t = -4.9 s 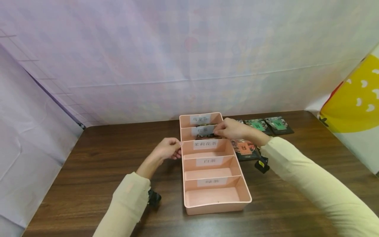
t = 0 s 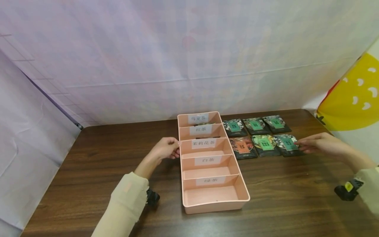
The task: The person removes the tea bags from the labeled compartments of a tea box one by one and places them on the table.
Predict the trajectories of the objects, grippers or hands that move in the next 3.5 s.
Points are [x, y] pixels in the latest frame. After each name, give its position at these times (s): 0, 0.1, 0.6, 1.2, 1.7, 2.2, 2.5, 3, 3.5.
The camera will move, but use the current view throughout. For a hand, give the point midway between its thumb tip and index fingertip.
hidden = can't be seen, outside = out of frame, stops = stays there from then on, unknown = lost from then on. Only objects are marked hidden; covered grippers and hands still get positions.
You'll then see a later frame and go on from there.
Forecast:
right hand: [301, 141] [298, 141] [293, 143] [291, 136] [281, 130] [269, 126] [262, 126] [251, 127] unknown

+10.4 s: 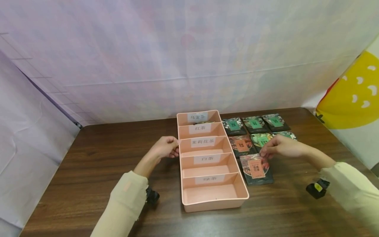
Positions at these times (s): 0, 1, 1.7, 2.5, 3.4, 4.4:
right hand: [265, 152] [262, 156] [263, 151] [256, 143] [242, 136] [228, 122]

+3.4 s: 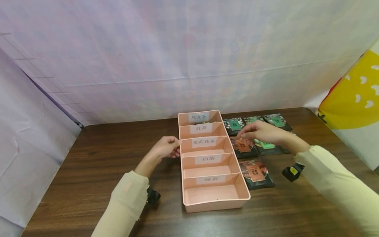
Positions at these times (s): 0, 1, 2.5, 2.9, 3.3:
right hand: [243, 136] [229, 122] [222, 122] stops

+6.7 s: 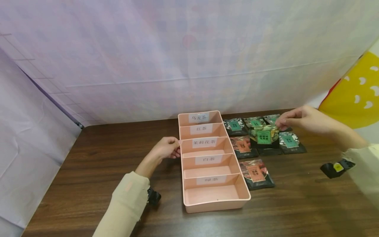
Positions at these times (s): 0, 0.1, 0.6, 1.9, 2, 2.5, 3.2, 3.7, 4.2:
light green and black tea bag: [265, 137] [268, 140] [286, 151] [284, 168] stops
right hand: [281, 122] [284, 125] [300, 135] [292, 153] [292, 153] [291, 152] [281, 142] [270, 137] [258, 130]

